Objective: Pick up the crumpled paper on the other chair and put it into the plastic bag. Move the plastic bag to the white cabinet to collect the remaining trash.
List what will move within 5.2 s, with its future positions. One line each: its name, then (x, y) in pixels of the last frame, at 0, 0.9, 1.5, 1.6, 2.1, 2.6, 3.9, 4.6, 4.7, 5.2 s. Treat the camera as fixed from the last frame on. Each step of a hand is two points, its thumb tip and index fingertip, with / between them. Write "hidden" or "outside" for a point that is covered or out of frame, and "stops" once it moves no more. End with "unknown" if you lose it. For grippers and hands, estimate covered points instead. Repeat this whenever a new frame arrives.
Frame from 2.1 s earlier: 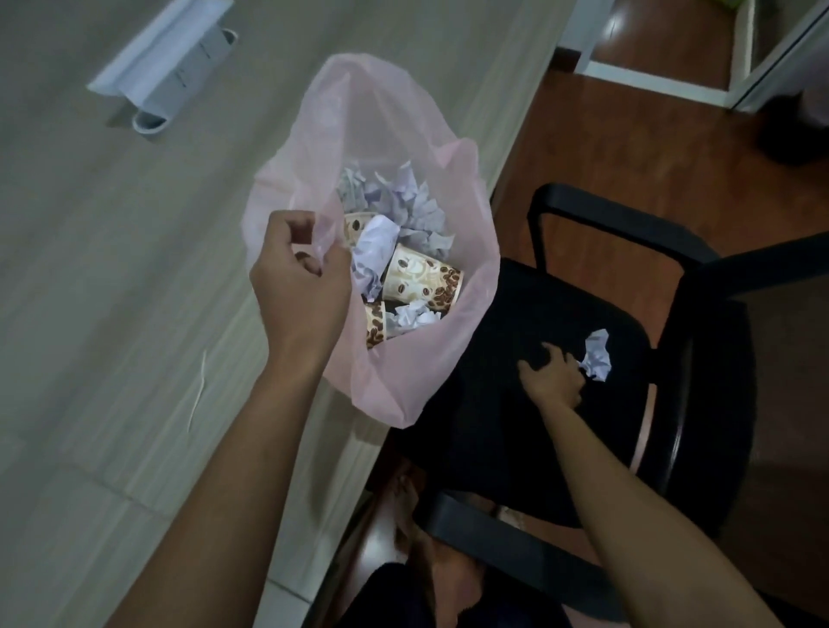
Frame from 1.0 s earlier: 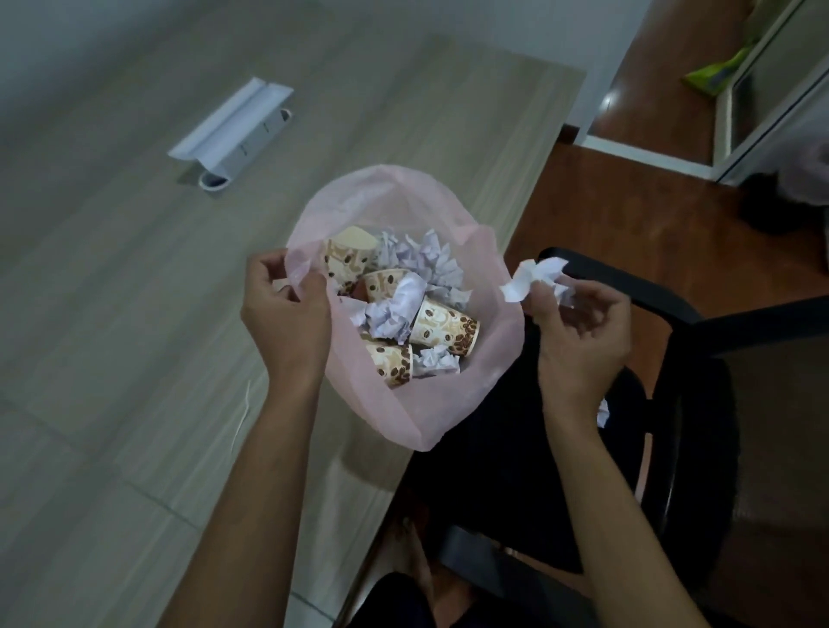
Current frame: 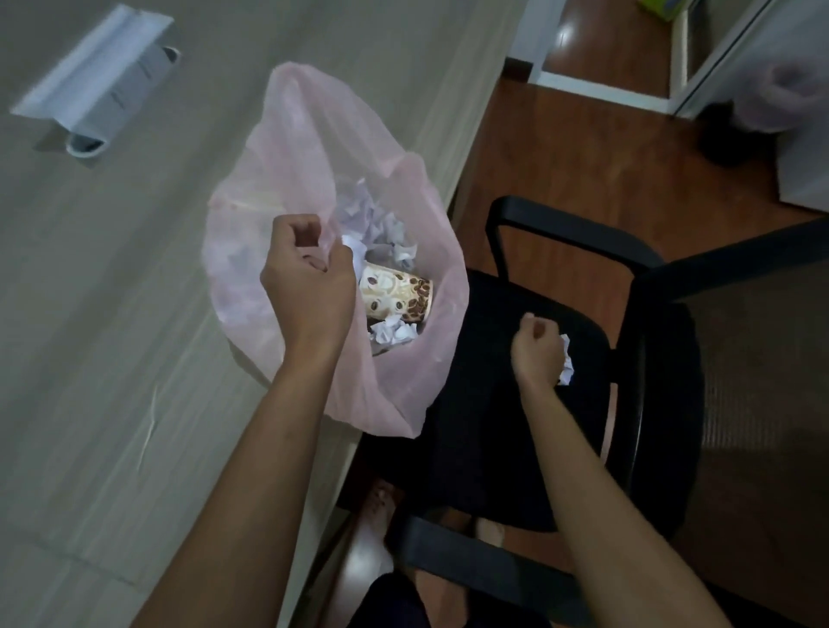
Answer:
pink plastic bag: (343, 259) (357, 251) (337, 255) (323, 253) (302, 255) (219, 223) (254, 275) stops
crumpled white paper: (565, 361) (500, 381) (491, 191) (402, 125) hidden hidden hidden hidden hidden hidden
black office chair: (589, 414) (589, 414) (589, 414) (589, 414) (589, 414) (589, 414) (722, 451) (677, 426) (658, 423) (565, 398)
left hand: (338, 239)/(324, 229) (349, 241)/(337, 231) (182, 197)/(166, 186) (158, 192)/(141, 179) (100, 201)/(85, 185) outside outside outside outside (804, 556)/(770, 382)
right hand: (534, 314)/(528, 323) (502, 387)/(505, 381) (491, 220)/(533, 201) (427, 190)/(464, 163) (447, 233)/(493, 188) (408, 157)/(402, 159) outside outside outside (759, 258)/(785, 188)

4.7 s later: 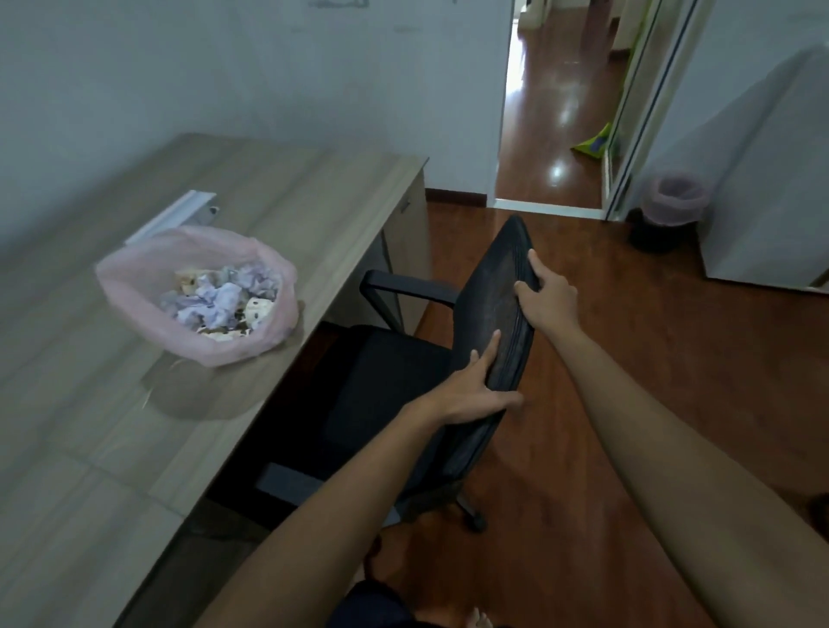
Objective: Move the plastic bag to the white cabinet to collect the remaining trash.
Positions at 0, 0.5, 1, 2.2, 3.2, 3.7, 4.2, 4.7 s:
pink plastic bag: (202, 295) (202, 295) (202, 295) (201, 289) (545, 58) (698, 102) (818, 65) outside
black office chair: (434, 382) (370, 364) (352, 354) (341, 348) (341, 348) hidden hidden hidden
left hand: (527, 404)/(501, 330) (386, 380)/(388, 312) (355, 377)/(359, 309) (112, 258)/(112, 262) outside (647, 37)/(645, 41) (772, 18)/(770, 22) outside
right hand: (519, 279)/(533, 248) (403, 266)/(421, 238) (382, 264)/(400, 238) (281, 282)/(283, 289) (660, 13)/(653, 15) (826, 58)/(822, 61) outside outside

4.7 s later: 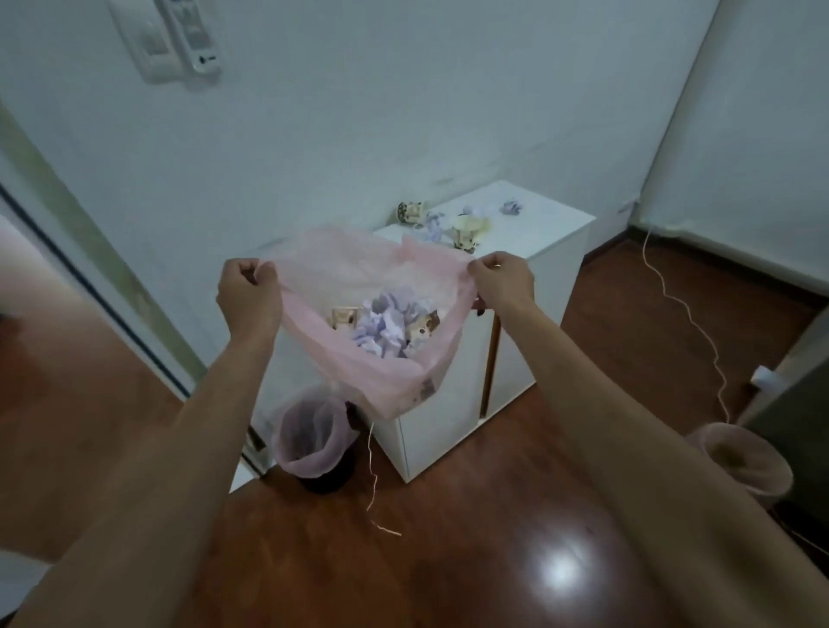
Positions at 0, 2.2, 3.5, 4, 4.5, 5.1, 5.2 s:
pink plastic bag: (376, 321) (428, 201) (420, 203) (426, 199) (427, 204) (423, 188) (424, 189)
coffee-bean patterned paper cup: (465, 234) (465, 234) (465, 234) (465, 234) (463, 230) (383, 214) (378, 223)
left hand: (261, 267)/(260, 267) (339, 202)/(343, 202) (337, 197)/(341, 192) (354, 199)/(344, 198) (373, 230)/(353, 234) (353, 205)/(343, 207) (354, 206)/(344, 209)
right hand: (476, 267)/(472, 273) (375, 240)/(372, 242) (418, 206)/(417, 187) (440, 191)/(434, 184) (469, 228)/(449, 214) (391, 197)/(382, 200) (402, 194)/(395, 193)

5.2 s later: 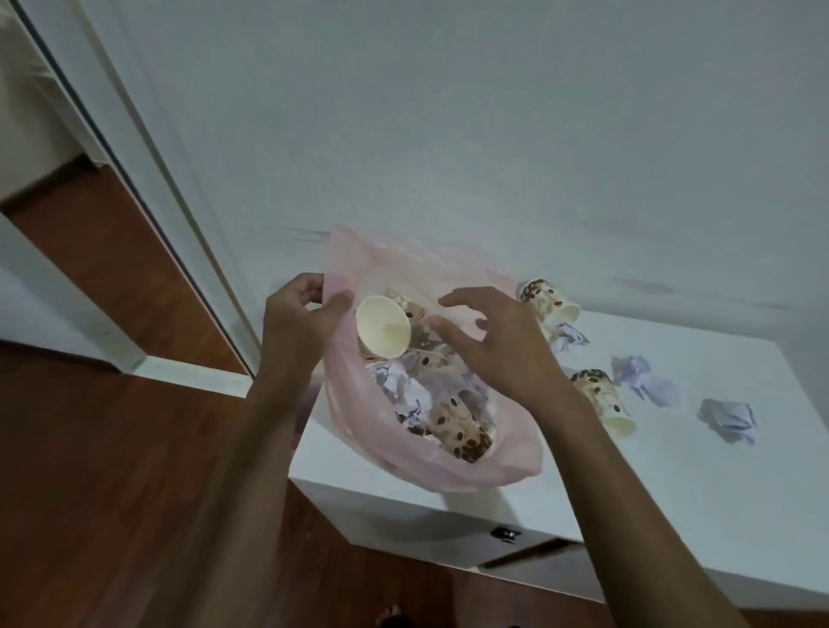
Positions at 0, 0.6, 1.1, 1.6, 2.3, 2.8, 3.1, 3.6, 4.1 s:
pink plastic bag: (425, 365) (450, 367) (437, 369) (444, 370) (433, 367) (427, 365) (432, 366) (430, 369) (450, 342)
coffee-bean patterned paper cup: (382, 328) (436, 320) (422, 326) (424, 325) (392, 315) (383, 314) (389, 315) (396, 319) (419, 311)
coffee-bean patterned paper cup: (602, 401) (590, 391) (500, 304) (469, 334) (450, 326) (446, 326) (451, 331) (459, 332) (444, 291)
crumpled white paper: (542, 363) (542, 363) (542, 363) (542, 363) (555, 300) (515, 281) (479, 305) (457, 439) (486, 398)
left hand: (343, 286)/(335, 277) (391, 296)/(391, 291) (375, 292)/(376, 289) (380, 302)/(381, 297) (355, 299)/(355, 293) (349, 297)/(347, 291) (356, 295)/(354, 289) (345, 288)/(348, 283) (346, 295)/(342, 287)
right hand: (434, 317)/(440, 302) (568, 405)/(606, 377) (458, 329)/(514, 294) (576, 326)/(574, 321) (565, 306)/(591, 298) (528, 290)/(555, 272) (486, 316)/(510, 289) (529, 361)/(537, 341) (561, 291)/(577, 280)

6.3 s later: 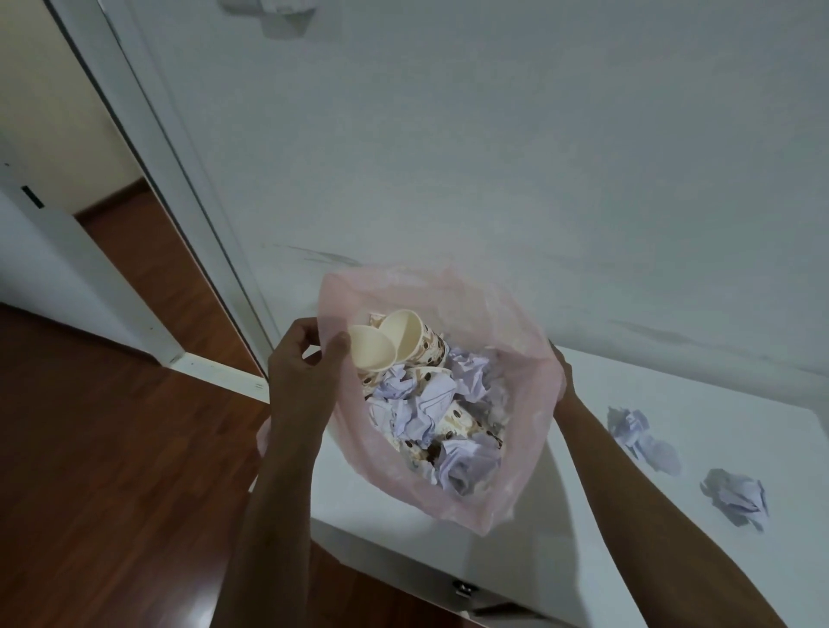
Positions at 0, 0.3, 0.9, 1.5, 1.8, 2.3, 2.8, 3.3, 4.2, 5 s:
pink plastic bag: (438, 395) (442, 395) (437, 394) (489, 379) (507, 392) (513, 389) (515, 393) (523, 392) (529, 392) (505, 402)
coffee-bean patterned paper cup: (370, 350) (373, 350) (387, 349) (431, 359) (441, 365) (445, 363) (456, 357) (467, 349) (469, 353) (438, 364)
coffee-bean patterned paper cup: (412, 338) (413, 338) (416, 338) (484, 344) (485, 348) (487, 347) (487, 345) (490, 346) (490, 347) (480, 348)
crumpled white paper: (466, 464) (467, 465) (467, 468) (540, 450) (558, 469) (558, 468) (556, 464) (555, 468) (554, 469) (547, 473)
coffee-bean patterned paper cup: hidden (563, 314) (487, 375) (585, 423) (615, 445) (615, 444) (614, 436) (614, 436) (616, 439) (610, 447)
crumpled white paper: (641, 439) (641, 439) (641, 439) (641, 439) (641, 439) (654, 451) (683, 337) (511, 394) (512, 394) (492, 416)
crumpled white paper: (737, 496) (737, 496) (737, 496) (737, 496) (737, 496) (737, 496) (737, 496) (737, 496) (696, 369) (558, 393)
left hand: (339, 329)/(333, 320) (343, 330)/(338, 322) (360, 327)/(352, 318) (395, 339)/(389, 329) (418, 348)/(415, 338) (421, 344)/(423, 338) (432, 337)/(435, 327) (451, 337)/(453, 329) (450, 338)/(453, 331) (384, 316)/(404, 345)

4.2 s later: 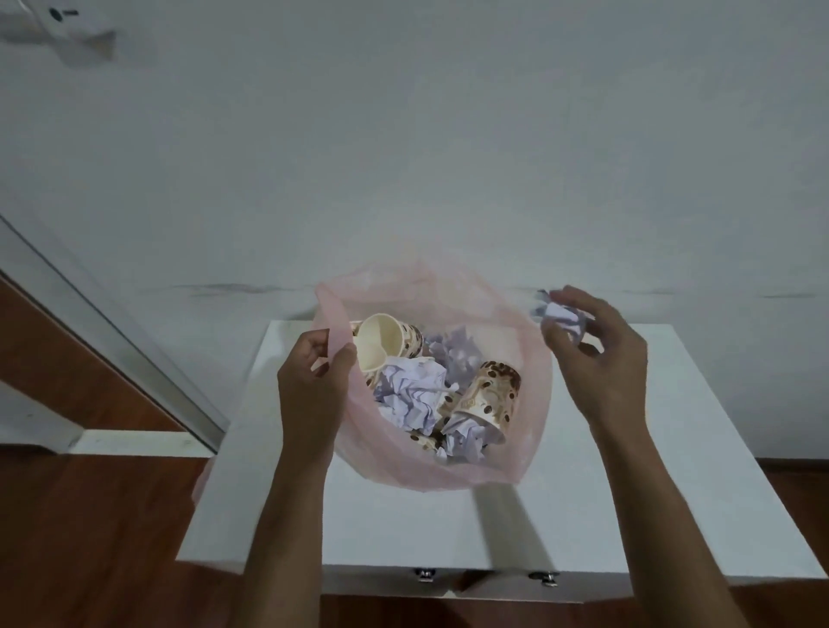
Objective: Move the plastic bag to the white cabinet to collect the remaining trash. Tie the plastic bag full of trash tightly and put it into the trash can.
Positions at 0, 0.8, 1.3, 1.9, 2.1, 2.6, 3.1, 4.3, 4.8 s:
pink plastic bag: (435, 373) (420, 388) (399, 349) (422, 324) (421, 331) (436, 362) (441, 362) (433, 412) (431, 428)
coffee-bean patterned paper cup: (367, 352) (343, 371) (332, 351) hidden hidden hidden hidden hidden hidden
coffee-bean patterned paper cup: (390, 341) (384, 344) (370, 338) (384, 330) (388, 328) (399, 322) hidden hidden hidden
coffee-bean patterned paper cup: (487, 398) (489, 403) (459, 336) hidden hidden hidden hidden hidden hidden
crumpled white paper: (414, 381) (405, 406) hidden hidden hidden hidden hidden hidden hidden
crumpled white paper: (560, 316) (462, 367) hidden hidden hidden hidden hidden hidden hidden
left hand: (345, 343)/(345, 336) (272, 339)/(305, 361) (245, 273)/(240, 279) (207, 268)/(186, 287) (228, 276)/(224, 280) (265, 292)/(245, 269) (314, 294)/(330, 281) (370, 290)/(397, 316) (418, 336)/(431, 342)
right hand: (548, 326)/(555, 292) (529, 374)/(526, 384) (546, 257)/(550, 253) (595, 240)/(608, 244) (603, 246)/(605, 248) (630, 249)/(621, 236) (563, 299)/(544, 285) (437, 360)/(429, 368) (456, 322)/(463, 333)

